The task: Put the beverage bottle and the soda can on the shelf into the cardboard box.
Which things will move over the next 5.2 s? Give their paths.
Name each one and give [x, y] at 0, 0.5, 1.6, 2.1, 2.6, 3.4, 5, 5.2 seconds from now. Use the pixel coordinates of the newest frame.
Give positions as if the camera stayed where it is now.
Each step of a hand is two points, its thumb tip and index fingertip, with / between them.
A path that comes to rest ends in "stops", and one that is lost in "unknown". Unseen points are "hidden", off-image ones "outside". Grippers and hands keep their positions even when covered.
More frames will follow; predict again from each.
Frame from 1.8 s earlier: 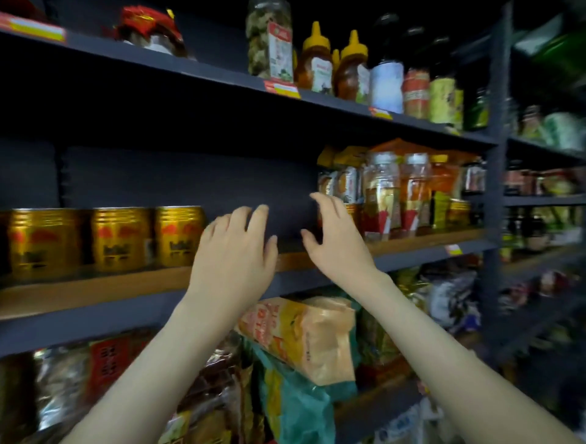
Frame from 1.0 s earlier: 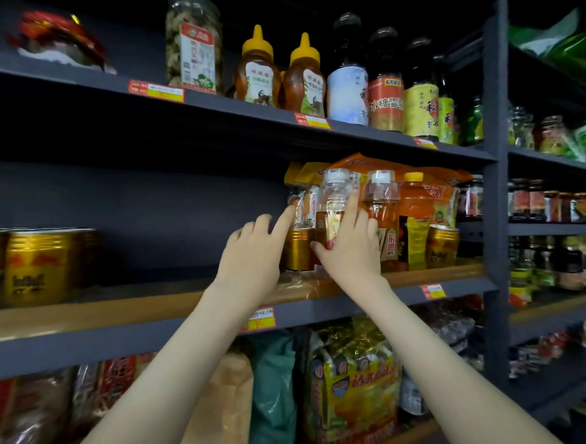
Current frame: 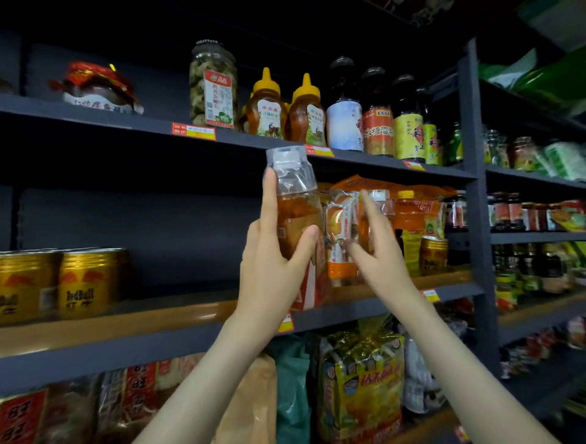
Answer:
white-capped amber tea bottle: [298, 229] [255, 222] outside outside outside outside stops
white-capped amber tea bottle: [382, 227] [369, 233] outside outside hidden hidden hidden hidden
yellow-capped orange drink bottle: [408, 233] [408, 233] [408, 233] hidden hidden hidden [424, 227] [466, 232]
left hand: [315, 227]/[268, 167] [272, 219]/[207, 159] outside outside outside outside [377, 252]/[367, 218] [447, 286]/[438, 248]
right hand: [344, 237]/[364, 186] [360, 247]/[371, 199] outside unknown

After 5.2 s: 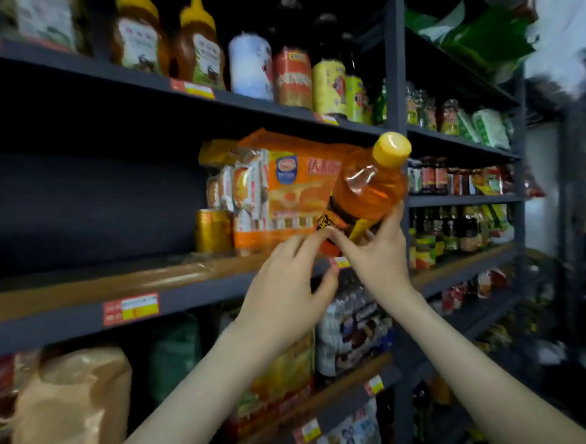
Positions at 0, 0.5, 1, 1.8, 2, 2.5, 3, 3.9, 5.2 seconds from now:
yellow-capped orange drink bottle: [363, 197] outside outside outside stops
gold soda can: [357, 226] [357, 226] [357, 226] [357, 226] [357, 226] [357, 226] [350, 220] [69, 199] [314, 290]
gold soda can: [213, 231] [213, 231] [213, 231] [213, 231] [213, 231] [213, 231] [213, 232] [213, 235] [388, 248]
left hand: [339, 258]/[334, 215] outside outside outside outside [371, 245]/[357, 213] [246, 231]/[235, 197] [100, 221]/[35, 149] [356, 318]/[302, 237]
right hand: [327, 227]/[367, 191] outside outside outside outside [395, 239]/[407, 196] [337, 225]/[362, 196] [193, 248]/[207, 200] [356, 270]/[400, 215]

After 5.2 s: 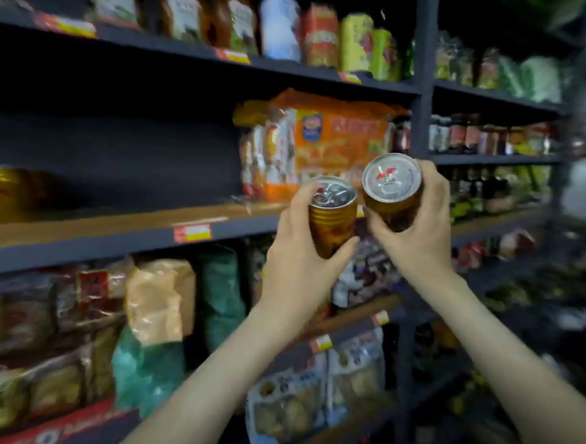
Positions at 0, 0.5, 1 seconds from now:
gold soda can: [331, 218] outside outside
gold soda can: [393, 192] outside outside

